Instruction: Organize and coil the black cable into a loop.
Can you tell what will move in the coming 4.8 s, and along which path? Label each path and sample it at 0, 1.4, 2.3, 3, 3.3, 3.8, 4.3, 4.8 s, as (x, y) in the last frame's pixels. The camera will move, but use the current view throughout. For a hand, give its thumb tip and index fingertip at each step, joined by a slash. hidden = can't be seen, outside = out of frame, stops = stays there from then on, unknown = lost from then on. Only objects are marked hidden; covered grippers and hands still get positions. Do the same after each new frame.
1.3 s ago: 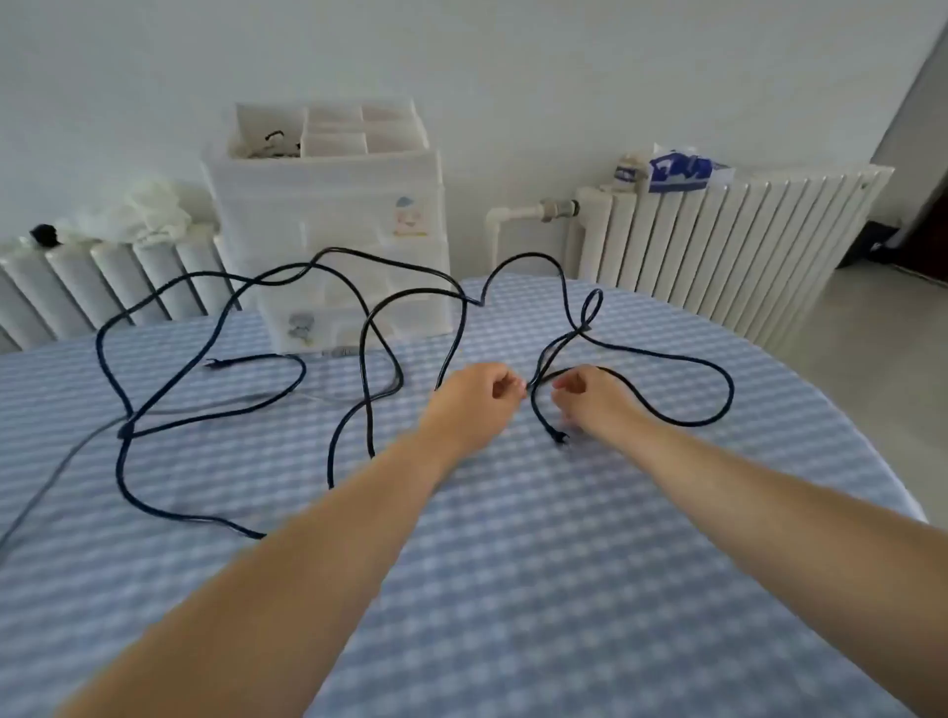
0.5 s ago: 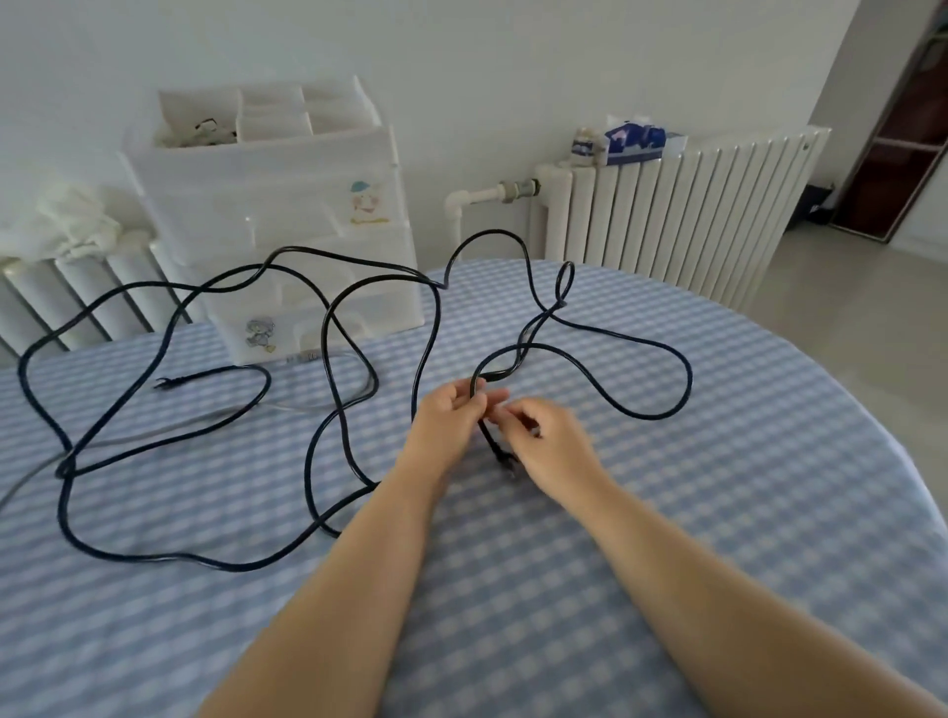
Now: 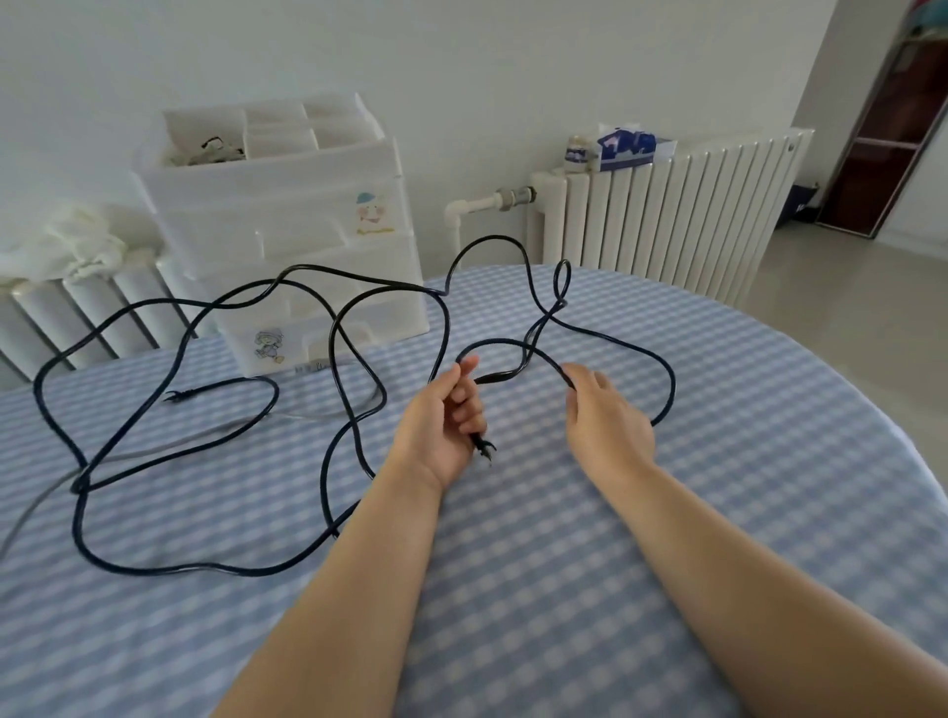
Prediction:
long black cable: (437, 370) (414, 431) (418, 430) (433, 452) (437, 437) (448, 437) (457, 436) (502, 452)
left hand: (461, 369)/(481, 363) (476, 387)/(476, 436) (358, 303)/(405, 284) (448, 347)/(455, 333) (486, 377)/(487, 391) (485, 404)/(481, 427) (473, 378)/(478, 410) (511, 381)/(540, 453)
right hand: (574, 386)/(569, 362) (508, 390)/(495, 423) (506, 462)/(450, 379) (458, 453)/(457, 445) (457, 451)/(490, 445) (476, 450)/(508, 442) (477, 453)/(510, 450) (544, 391)/(560, 409)

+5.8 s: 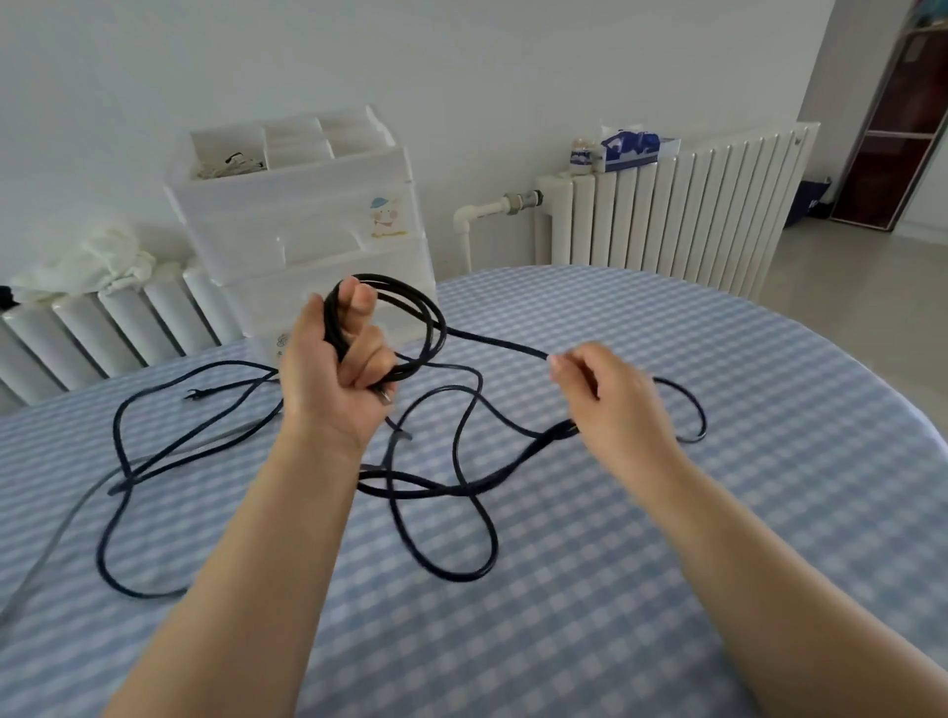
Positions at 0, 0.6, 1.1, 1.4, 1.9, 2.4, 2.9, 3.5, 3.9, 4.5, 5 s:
long black cable: (422, 378) (447, 405) (461, 412) (456, 399) (479, 422) (535, 462) (548, 462) (541, 458) (539, 457) (415, 381) (464, 409)
left hand: (333, 295)/(357, 292) (474, 326)/(482, 371) (498, 353)/(486, 386) (474, 340)/(455, 370) (512, 347)/(478, 410) (534, 356)/(494, 433) (553, 356)/(530, 408) (528, 339)/(495, 390) (547, 350)/(530, 399) (330, 299)/(325, 327) (402, 306)/(415, 352)
right hand: (549, 362)/(556, 393) (485, 434)/(494, 420) (490, 420)/(507, 412) (507, 386)/(502, 433) (520, 372)/(530, 369) (568, 336)/(512, 408) (552, 347)/(574, 393) (559, 336)/(589, 396) (551, 327)/(587, 389) (533, 403)/(552, 423) (496, 378)/(491, 354)

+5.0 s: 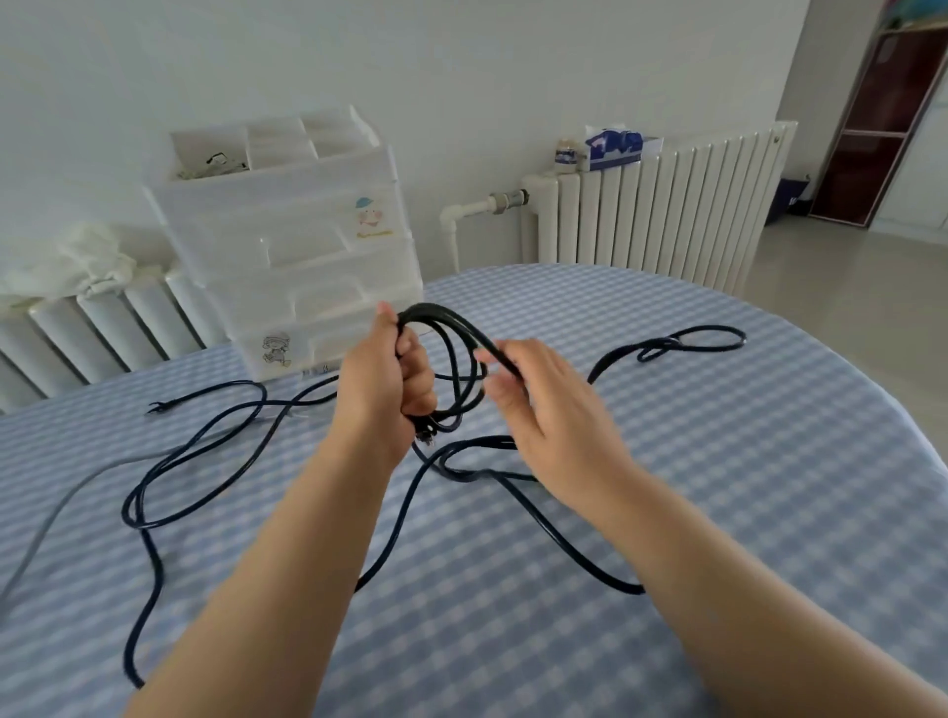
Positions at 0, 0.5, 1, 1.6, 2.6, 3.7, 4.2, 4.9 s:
long black cable: (452, 407) (493, 429) (412, 380) (433, 385) (475, 419) (514, 426) (520, 436) (449, 378)
left hand: (389, 306)/(402, 351) (433, 290)/(453, 345) (325, 297)/(351, 309) (382, 288)/(418, 311) (534, 386)/(489, 398) (481, 320)/(482, 376) (490, 329)/(534, 367) (384, 284)/(391, 317)
right hand: (482, 375)/(478, 352) (543, 337)/(492, 364) (496, 411)/(477, 410) (521, 440)/(507, 430) (520, 436)/(527, 433) (554, 336)/(495, 372) (554, 330)/(511, 365) (492, 400)/(492, 412)

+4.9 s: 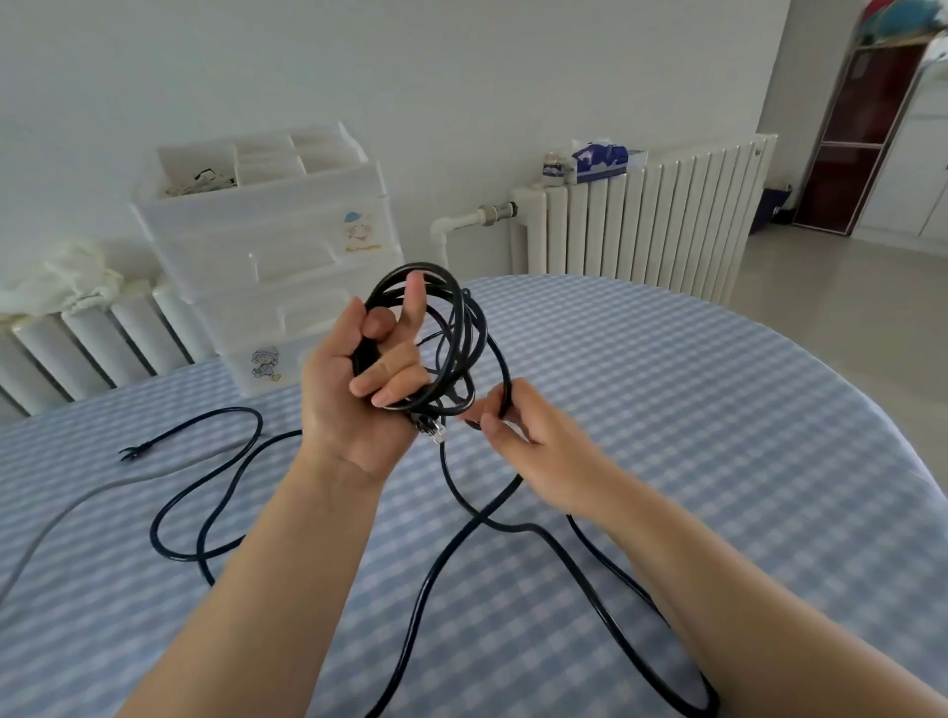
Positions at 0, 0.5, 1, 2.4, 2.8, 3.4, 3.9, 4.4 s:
long black cable: (437, 392) (427, 397) (416, 392) (460, 411) (460, 436) (433, 422) (430, 425) (461, 469)
left hand: (371, 300)/(378, 334) (361, 325)/(353, 349) (323, 308)/(345, 335) (516, 387)/(496, 382) (476, 364)/(463, 397) (419, 345)/(398, 369) (410, 342)/(401, 382) (478, 364)/(473, 432)
right hand: (481, 414)/(481, 426) (538, 381)/(535, 399) (529, 401)/(514, 389) (491, 419)/(505, 393) (501, 378)/(487, 373) (588, 309)/(596, 364) (462, 434)/(461, 418) (454, 402)/(477, 435)

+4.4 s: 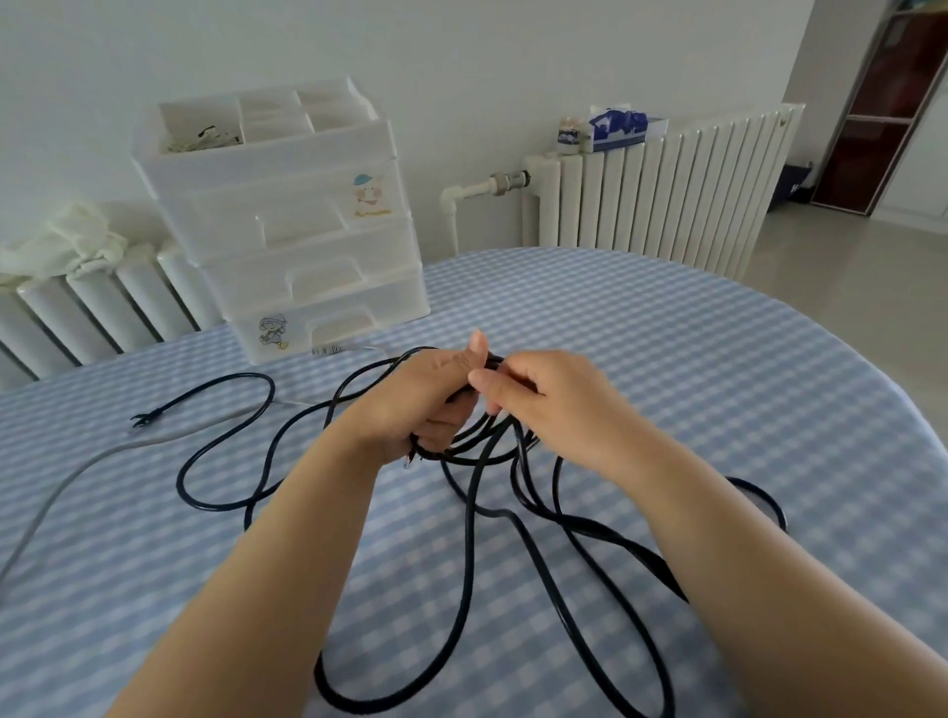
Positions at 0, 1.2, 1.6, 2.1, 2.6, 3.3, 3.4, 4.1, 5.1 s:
long black cable: (474, 437) (522, 448) (522, 436) (491, 374) (451, 337) (444, 279) (440, 287) (501, 265) (438, 335)
left hand: (494, 331)/(486, 401) (529, 354)/(510, 402) (498, 337)/(478, 386) (384, 288)/(386, 341) (381, 235)/(378, 295) (434, 128)/(393, 162) (438, 139)/(398, 164) (415, 94)/(408, 164) (388, 194)/(385, 240)
right hand: (468, 369)/(490, 404) (531, 320)/(499, 344) (546, 328)/(549, 347) (675, 243)/(689, 321) (547, 372)/(512, 412) (605, 207)/(535, 243) (502, 266)/(428, 298) (599, 227)/(613, 179) (562, 345)/(519, 327)

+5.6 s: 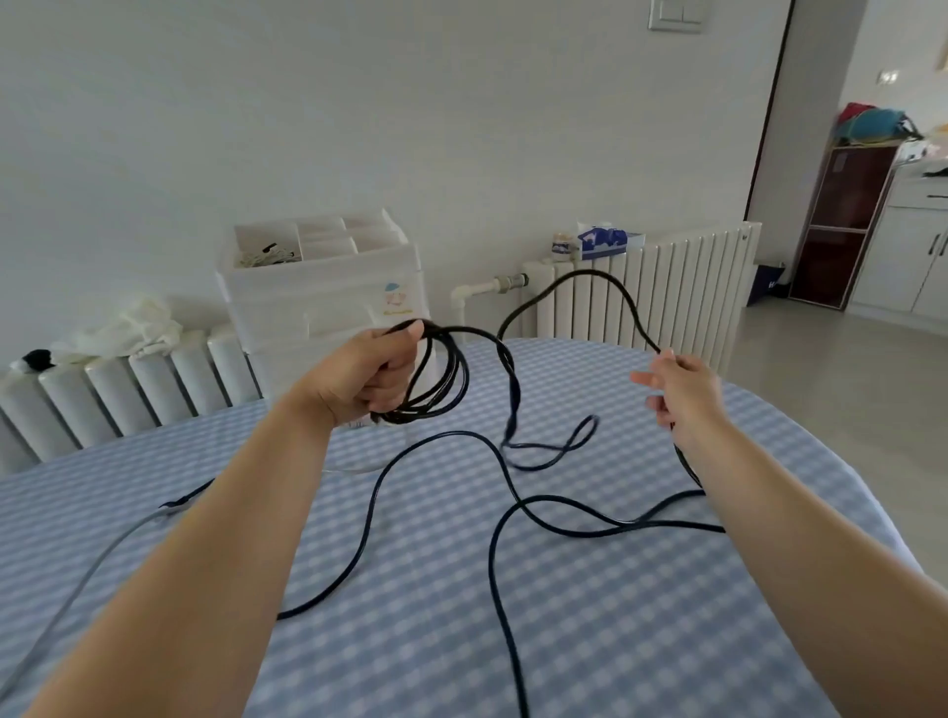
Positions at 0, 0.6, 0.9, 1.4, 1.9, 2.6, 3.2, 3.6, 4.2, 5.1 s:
long black cable: (459, 400) (442, 386) (455, 397) (487, 424) (477, 419) (439, 426) (414, 430) (440, 441) (446, 428) (460, 446)
left hand: (427, 326)/(385, 360) (413, 297)/(406, 332) (450, 332)/(437, 362) (478, 355)/(477, 385) (425, 334)/(432, 366) (375, 377)/(382, 393) (357, 371)/(365, 388) (401, 362)/(408, 388) (375, 347)/(412, 336) (475, 404)/(464, 364)
right hand: (660, 352)/(647, 363) (586, 374)/(598, 327) (491, 354)/(485, 293) (495, 337)/(516, 366) (492, 370)/(519, 402) (563, 376)/(566, 413) (620, 410)/(618, 405) (491, 383)/(484, 412) (469, 442)/(453, 442) (486, 465)/(470, 475)

